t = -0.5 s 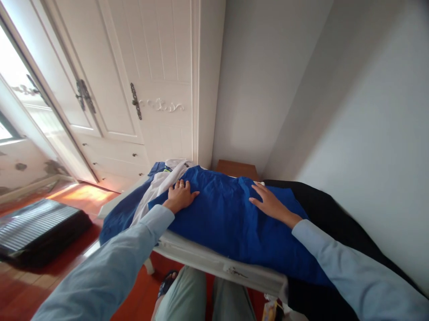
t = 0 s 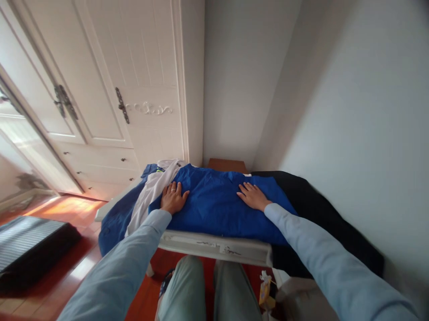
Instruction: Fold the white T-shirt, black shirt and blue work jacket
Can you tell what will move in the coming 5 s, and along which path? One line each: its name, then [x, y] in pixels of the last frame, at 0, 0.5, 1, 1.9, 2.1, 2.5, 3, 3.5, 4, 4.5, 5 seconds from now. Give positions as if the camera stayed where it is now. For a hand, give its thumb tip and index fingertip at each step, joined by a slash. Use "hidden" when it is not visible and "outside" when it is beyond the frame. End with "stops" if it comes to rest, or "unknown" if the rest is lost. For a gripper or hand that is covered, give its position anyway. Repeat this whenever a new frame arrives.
blue work jacket: [216, 203] [225, 205] stops
left hand: [187, 191]/[179, 183] [187, 191]/[179, 182] [188, 191]/[179, 183] [197, 192]/[197, 188] [196, 192]/[196, 188] [186, 193]/[185, 191] [203, 195]/[192, 194] [218, 180]/[217, 175] [206, 181]/[200, 174] [204, 181]/[199, 174] [201, 177]/[199, 177]
right hand: [237, 192]/[240, 185] [246, 204]/[248, 194] [259, 204]/[260, 194] [212, 246]/[210, 219] [223, 254]/[221, 224] [280, 263]/[272, 236] [276, 253]/[273, 236] [224, 190]/[224, 180] [251, 190]/[251, 182] [263, 189]/[266, 181] [265, 189]/[272, 182]

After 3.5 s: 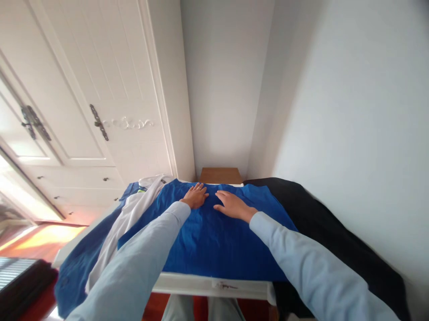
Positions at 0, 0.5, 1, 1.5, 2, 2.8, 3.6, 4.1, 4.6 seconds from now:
left hand: [208, 195]/[207, 189] [195, 197]/[189, 189] [193, 198]/[188, 190] [188, 194]/[188, 193] [172, 210]/[171, 209] [206, 289]/[207, 286] [221, 257]/[228, 260] [147, 249]/[144, 251] unknown
right hand: [214, 207]/[214, 194] [244, 203]/[244, 193] [256, 201]/[260, 190] [259, 199]/[267, 191] [261, 200]/[267, 192] [247, 213]/[244, 200] [319, 212]/[288, 218] [262, 191]/[258, 198] [259, 184]/[256, 185]

